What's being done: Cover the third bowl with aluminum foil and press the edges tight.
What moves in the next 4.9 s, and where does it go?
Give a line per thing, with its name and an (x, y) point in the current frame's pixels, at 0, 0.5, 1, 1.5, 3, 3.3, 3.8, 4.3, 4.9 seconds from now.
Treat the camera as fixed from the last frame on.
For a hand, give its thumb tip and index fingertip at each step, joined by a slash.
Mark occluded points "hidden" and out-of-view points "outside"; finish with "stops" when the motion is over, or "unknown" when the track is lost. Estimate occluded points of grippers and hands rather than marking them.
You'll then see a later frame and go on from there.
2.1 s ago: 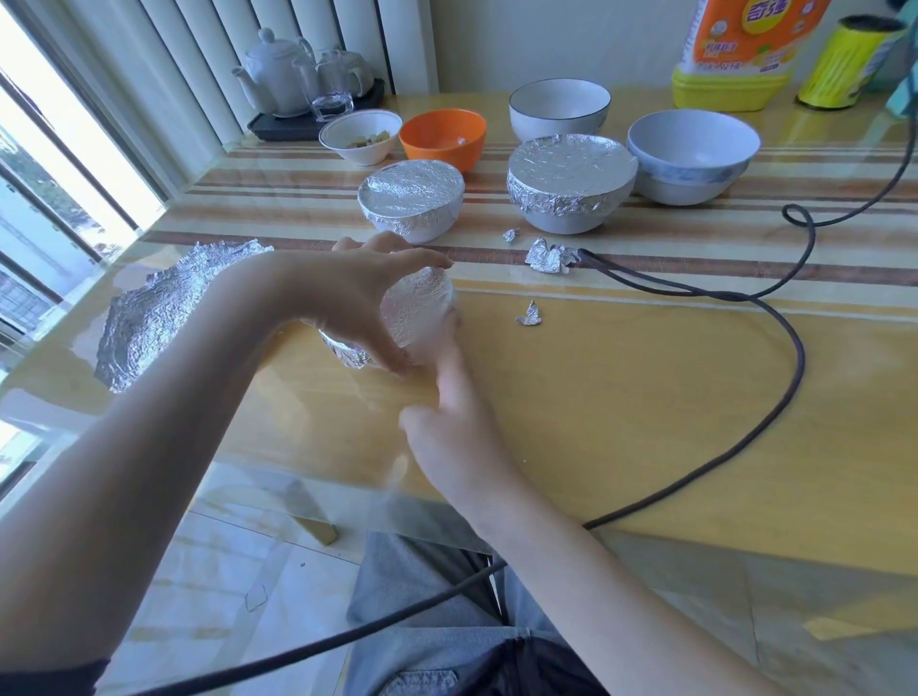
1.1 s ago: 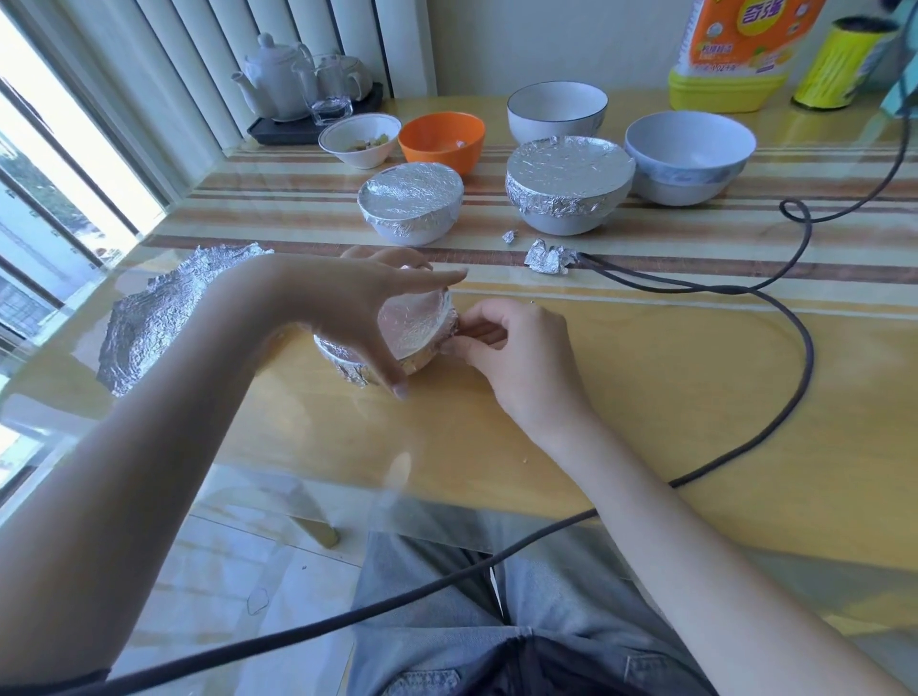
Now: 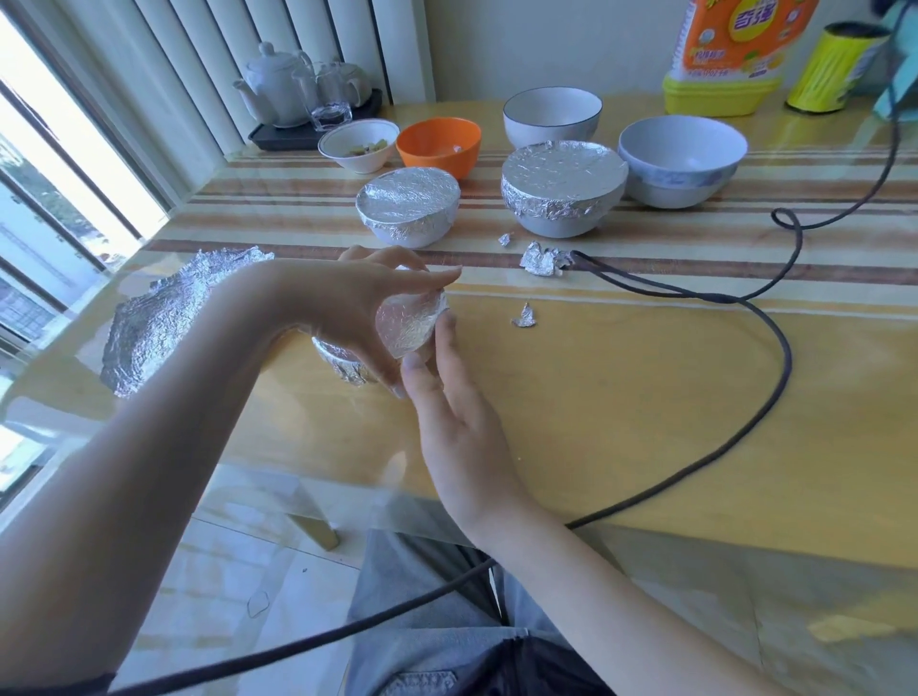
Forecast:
small foil-covered bowl: (382, 324) (381, 324) (382, 324) (375, 328) (366, 333) (365, 332) (362, 332) (363, 332) (364, 339)
left hand: (407, 405)/(469, 272) (408, 400)/(467, 269) (409, 401)/(462, 275) (411, 396)/(421, 282) (388, 415)/(451, 294) (386, 413)/(457, 277) (391, 412)/(462, 285) (404, 410)/(428, 256) (376, 408)/(438, 284)
right hand: (406, 355)/(436, 307) (400, 328)/(444, 286) (448, 298)/(448, 275) (448, 255)/(412, 287) (430, 337)/(448, 318) (454, 370)/(404, 340) (429, 281)/(406, 283) (491, 235)/(457, 259) (417, 375)/(421, 308)

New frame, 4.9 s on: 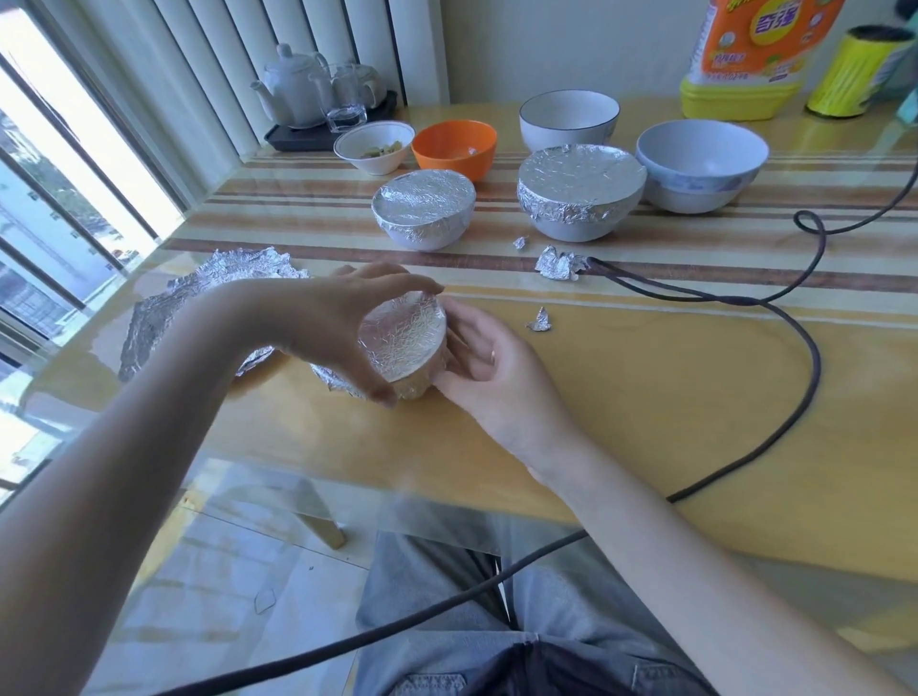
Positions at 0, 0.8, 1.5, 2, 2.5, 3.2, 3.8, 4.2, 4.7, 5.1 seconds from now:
small foil-covered bowl: (380, 342) (378, 344) (377, 345) (374, 351) (374, 352) (374, 352) (374, 361) stops
left hand: (392, 411)/(453, 287) (398, 416)/(464, 303) (418, 412)/(452, 303) (392, 437)/(470, 300) unknown
right hand: (432, 378)/(437, 311) (436, 348)/(457, 341) (457, 346)/(481, 349) (424, 376)/(439, 348) (438, 350)/(451, 341) (445, 338)/(476, 335) (444, 361)/(434, 312) (462, 391)/(448, 350) (424, 389)/(442, 348) (434, 368)/(447, 334)

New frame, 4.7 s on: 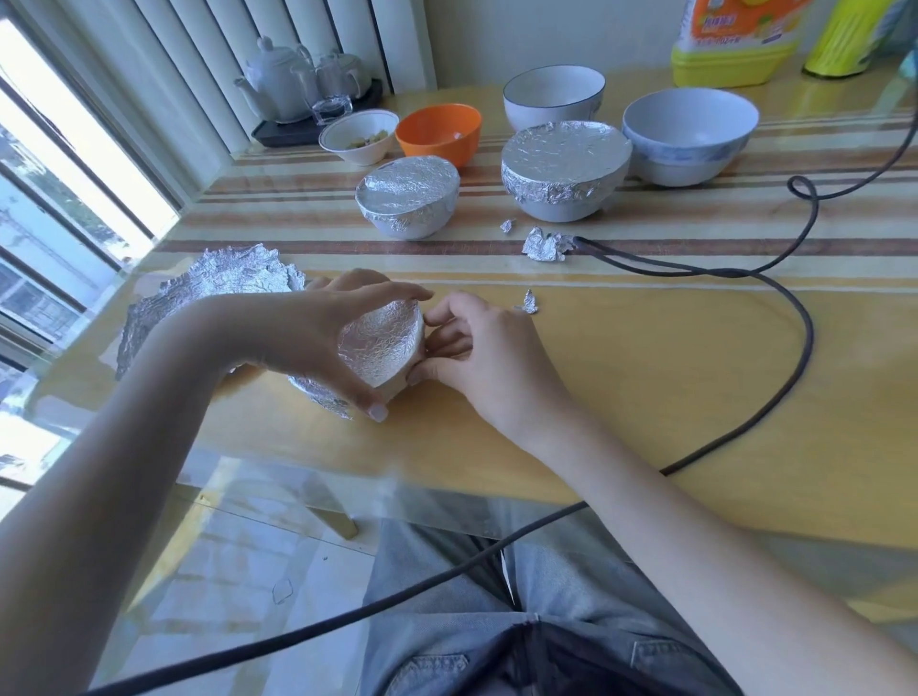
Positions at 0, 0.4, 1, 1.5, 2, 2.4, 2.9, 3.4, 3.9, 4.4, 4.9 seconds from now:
right hand: (409, 377)/(425, 335) (419, 356)/(430, 321) (426, 395)/(383, 342) (434, 348)/(421, 331) (376, 390)/(420, 341) (409, 364)/(421, 347) (409, 362)/(446, 332) (400, 376)/(429, 354) (422, 357)/(431, 352) (418, 390)/(434, 354) (403, 364)/(421, 359)

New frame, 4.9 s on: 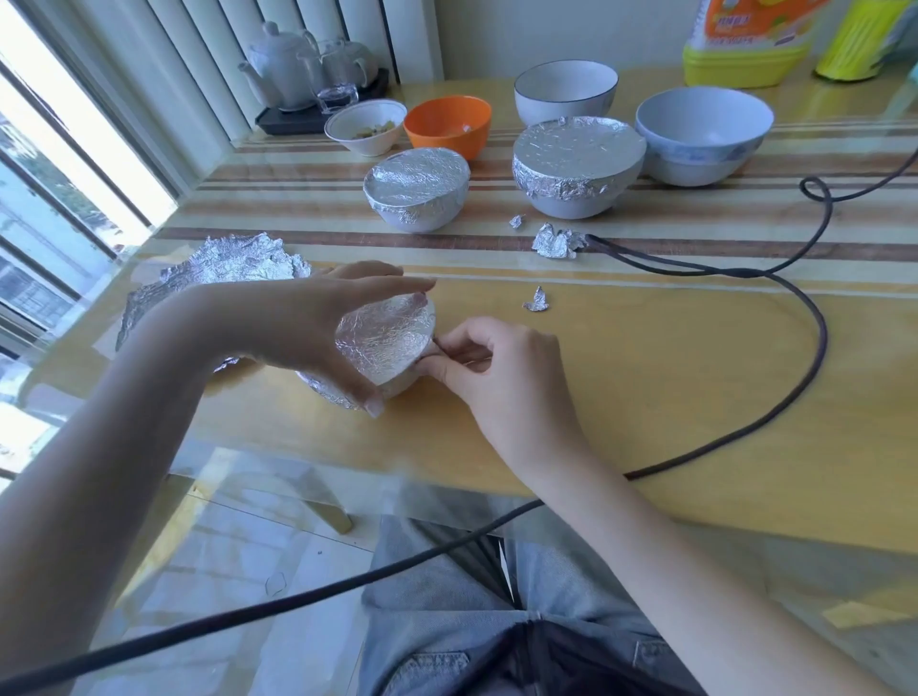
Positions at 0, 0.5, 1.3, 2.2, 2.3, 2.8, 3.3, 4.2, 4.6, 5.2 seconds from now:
left hand: (381, 423)/(445, 280) (384, 424)/(447, 281) (382, 421)/(445, 277) (365, 417)/(425, 271) (401, 411)/(423, 260) (363, 427)/(455, 295) (364, 429)/(458, 296) (369, 425)/(455, 293) (390, 412)/(449, 283) (426, 393)/(425, 264)
right hand: (414, 358)/(432, 354) (417, 345)/(464, 320) (456, 316)/(448, 316) (430, 386)/(423, 304) (431, 380)/(428, 287) (390, 380)/(423, 371) (412, 365)/(450, 353) (397, 378)/(443, 330) (433, 367)/(449, 370) (458, 313)/(434, 307)

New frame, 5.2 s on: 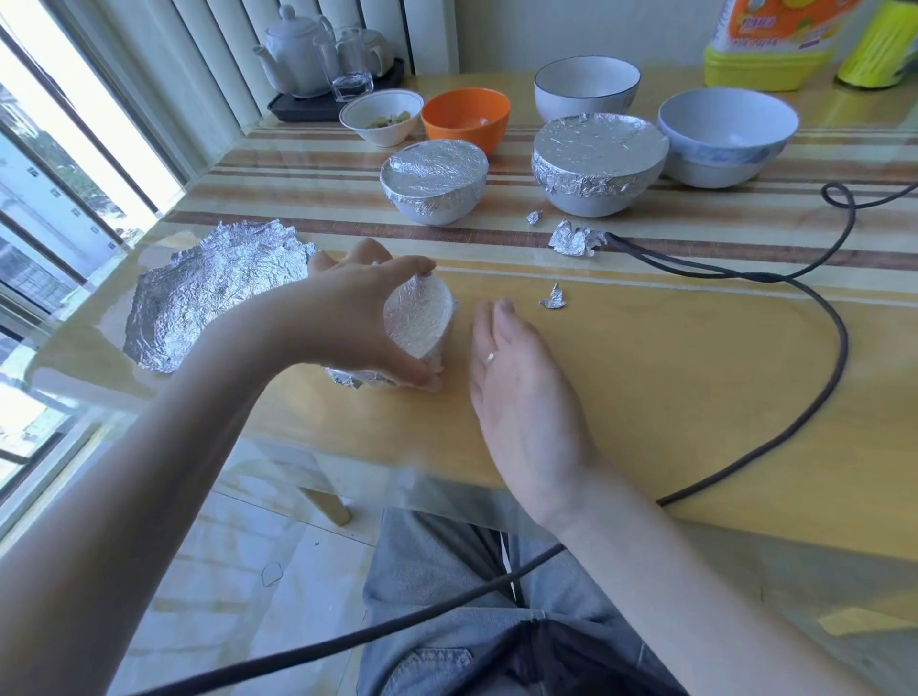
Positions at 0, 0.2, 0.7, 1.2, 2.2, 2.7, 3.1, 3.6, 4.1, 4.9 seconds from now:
left hand: (441, 388)/(442, 256) (441, 386)/(444, 254) (452, 382)/(430, 260) (415, 418)/(464, 276) (419, 429)/(465, 268) (418, 424)/(455, 270) (424, 311)/(410, 179) (414, 420)/(474, 295) (416, 421)/(476, 293) (410, 425)/(479, 290)
right hand: (479, 306)/(452, 300) (457, 272)/(449, 285) (499, 231)/(468, 250) (447, 359)/(443, 321) (457, 352)/(482, 295) (452, 257)/(398, 263) (464, 342)/(467, 318) (421, 385)/(448, 381) (407, 393)/(440, 387) (417, 369)/(446, 391)

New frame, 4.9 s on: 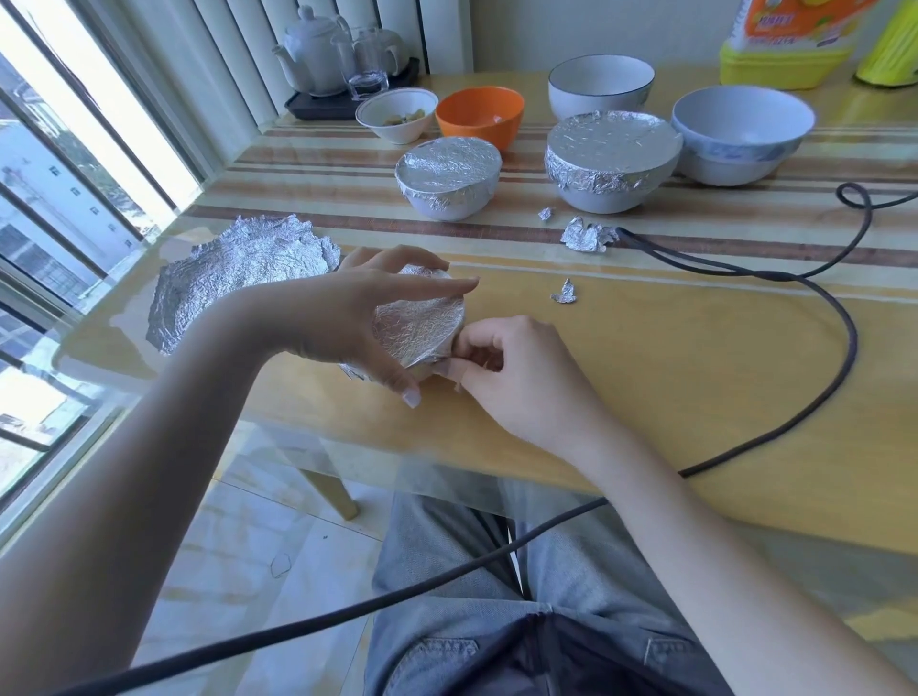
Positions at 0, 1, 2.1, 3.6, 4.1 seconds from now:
left hand: (424, 411)/(492, 281) (424, 412)/(489, 286) (434, 415)/(490, 283) (431, 409)/(487, 275) (296, 238)/(372, 248)
right hand: (430, 359)/(458, 381) (431, 393)/(518, 362) (434, 362)/(466, 339) (470, 282)/(490, 279) (449, 233)/(407, 250)

